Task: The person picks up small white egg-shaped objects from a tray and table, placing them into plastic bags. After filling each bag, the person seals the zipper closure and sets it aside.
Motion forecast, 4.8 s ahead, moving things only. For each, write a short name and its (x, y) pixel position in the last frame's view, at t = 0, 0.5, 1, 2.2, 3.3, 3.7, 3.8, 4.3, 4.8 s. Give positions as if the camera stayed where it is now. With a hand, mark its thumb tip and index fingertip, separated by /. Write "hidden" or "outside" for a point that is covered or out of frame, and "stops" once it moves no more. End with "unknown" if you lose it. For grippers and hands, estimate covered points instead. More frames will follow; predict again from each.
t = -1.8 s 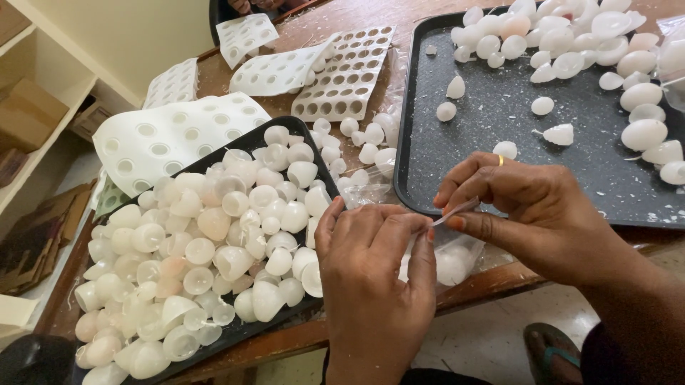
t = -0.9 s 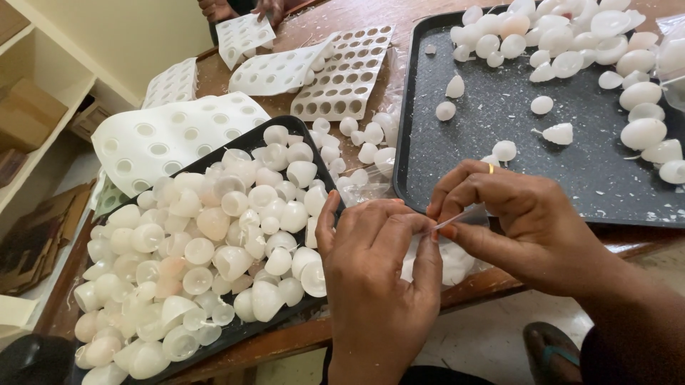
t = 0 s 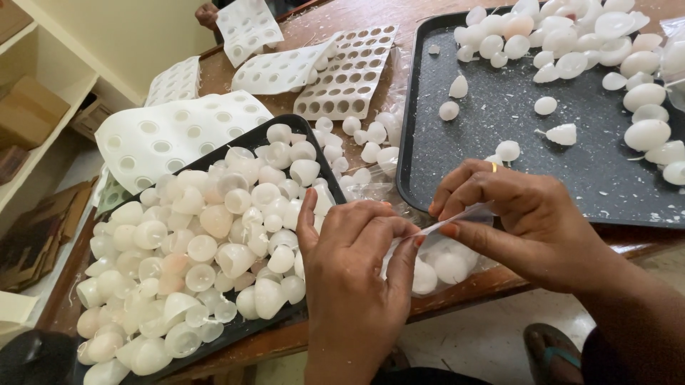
clear zip bag filled with white pieces: (439, 255) (435, 255) (428, 254) (424, 256) (418, 254) (419, 254) (420, 255) (432, 262) (438, 258)
left hand: (417, 237)/(410, 234) (409, 244)/(403, 242) (397, 245)/(392, 244) (373, 252)/(367, 252) (345, 263)/(339, 261) (351, 264)/(347, 266) (353, 265)/(350, 268) (390, 267)/(382, 264) (413, 260)/(408, 255)
right hand: (449, 234)/(448, 228) (440, 248)/(439, 240) (445, 244)/(445, 242) (450, 240)/(449, 234) (450, 235)/(450, 230) (450, 235)/(450, 230) (451, 235)/(451, 231) (455, 246)/(453, 241) (451, 248)/(449, 245)

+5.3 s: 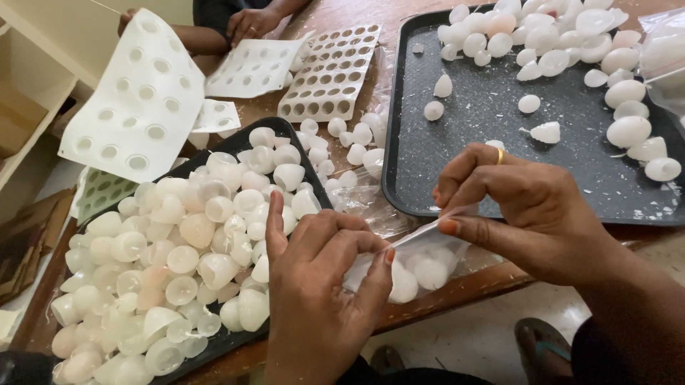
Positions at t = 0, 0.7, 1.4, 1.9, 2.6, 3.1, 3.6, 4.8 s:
clear zip bag filled with white pieces: (417, 260) (410, 251) (450, 161) (432, 173) outside outside hidden hidden
left hand: (383, 254)/(378, 255) (339, 249)/(325, 259) (434, 238)/(401, 191) (416, 223)/(407, 193) (405, 213)/(381, 176) (397, 214)/(370, 182) (414, 244)/(401, 241) (371, 248)/(387, 239)
right hand: (444, 234)/(452, 233) (463, 206)/(462, 213) (482, 135)/(459, 152) (444, 198)/(426, 166) outside unknown

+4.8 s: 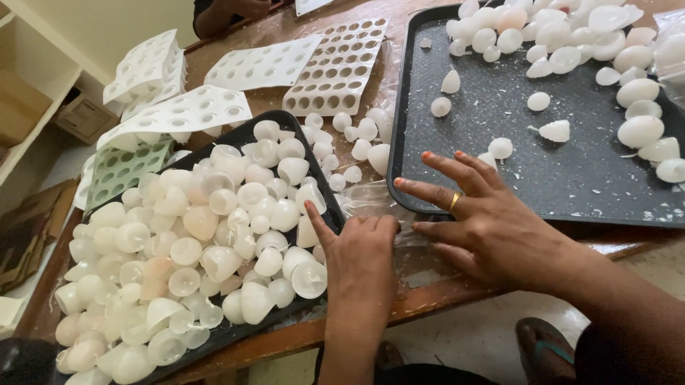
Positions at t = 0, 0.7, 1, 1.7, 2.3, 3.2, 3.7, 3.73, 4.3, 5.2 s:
clear zip bag: (375, 205) (423, 209) (415, 220) (400, 167) (408, 176) (365, 194) (380, 193) (378, 191) (329, 202) (234, 323)
left hand: (374, 243)/(389, 234) (400, 264)/(369, 187) (345, 206)/(350, 199) (314, 197)/(313, 199) (334, 197)/(309, 190) (413, 212)/(398, 209) (401, 215)/(415, 213) (399, 216)/(415, 213) (355, 237)/(364, 236) (216, 333)/(209, 346)
right hand: (429, 249)/(420, 235) (466, 193)/(455, 195) (469, 183)/(456, 193) (446, 211)/(432, 195) (486, 183)/(471, 161) (447, 196)/(460, 200) (443, 233)/(444, 231) (444, 233)/(442, 231) (374, 276)/(381, 255) (262, 291)/(273, 293)

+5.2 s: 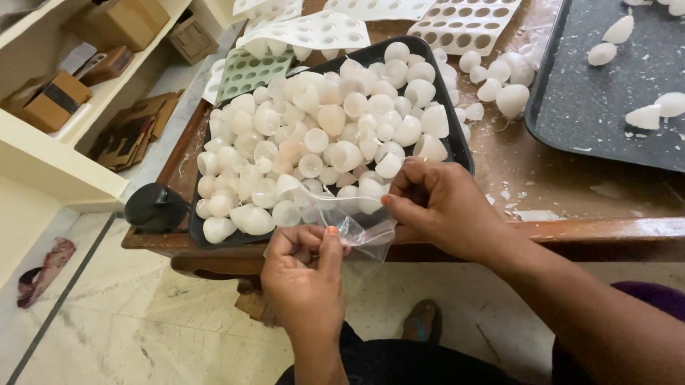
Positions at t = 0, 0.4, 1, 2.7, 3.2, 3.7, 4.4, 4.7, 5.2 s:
clear zip bag: (345, 230) (357, 244) (387, 261) (358, 274) (354, 271) (358, 267) (385, 267) (390, 269) (373, 258)
white half-egg shell: (415, 192) (415, 192) (415, 192) (415, 192) (415, 192) (415, 192) (430, 192) (421, 212) (378, 270)
left hand: (334, 231)/(327, 239) (342, 244)/(349, 218) (357, 240)/(347, 223) (336, 239)/(342, 231) (331, 236)/(337, 227) (335, 236)/(339, 228) (365, 244)/(365, 238) (367, 250)/(361, 232) (364, 267)/(354, 222)
right hand: (383, 205)/(389, 211) (409, 206)/(421, 208) (416, 218)/(440, 178) unknown

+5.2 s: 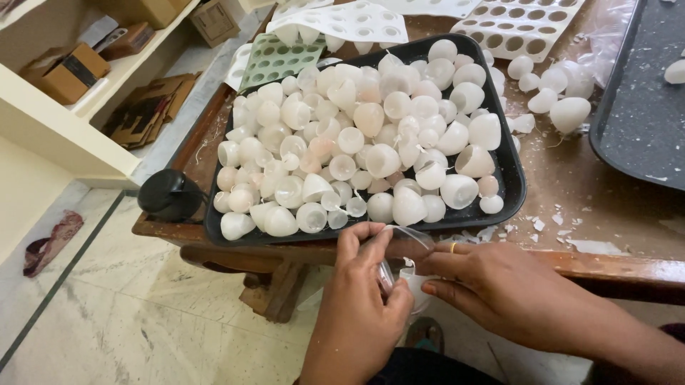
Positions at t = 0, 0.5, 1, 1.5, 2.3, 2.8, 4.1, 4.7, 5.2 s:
clear zip bag: (409, 273) (405, 271) (407, 274) (405, 279) (403, 271) (404, 274) (417, 251) (436, 288) (440, 287)
white half-egg shell: (415, 287) hidden hidden hidden (392, 289) (394, 291) hidden hidden hidden
white half-egg shell: (408, 206) (408, 206) (429, 187) (403, 267) hidden hidden hidden hidden hidden
white half-egg shell: hidden hidden hidden (436, 203) (423, 206) (416, 208) (556, 162) (452, 274) (454, 268)
left hand: (400, 282)/(388, 229) (393, 285)/(368, 229) (387, 280)/(371, 232) (375, 274)/(372, 229) (370, 270)/(367, 233) (371, 273)/(367, 234) (392, 263)/(364, 212) (408, 303)/(399, 217) (410, 300)/(411, 222)
right hand: (439, 293)/(427, 269) (425, 231)/(425, 194) (429, 220)/(444, 177) (402, 273)/(407, 247) (401, 231)/(378, 196) (420, 230)/(408, 195) (568, 162)/(567, 118) (468, 311)/(448, 255) (475, 308)/(434, 252)

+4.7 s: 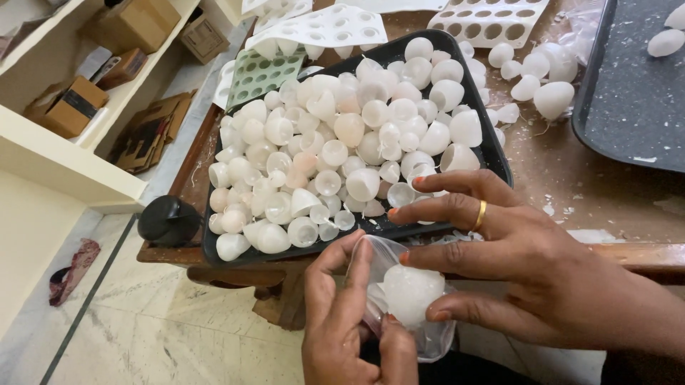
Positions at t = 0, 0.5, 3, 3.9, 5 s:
clear zip bag: (407, 305) (409, 304) (328, 256) (329, 259) (340, 268)
white half-egg shell: (412, 294) (418, 286) (349, 270) (349, 273) hidden
pale peach half-egg shell: (349, 128) (349, 128) (349, 128) (349, 128) (335, 262)
left hand: (381, 322)/(363, 236) (381, 320)/(374, 241) (321, 270)/(273, 223) (322, 275)/(271, 228) (332, 283)/(284, 226)
right hand: (432, 332)/(409, 274) (439, 327)/(401, 268) outside (373, 140)/(348, 89) (336, 241)/(337, 220)

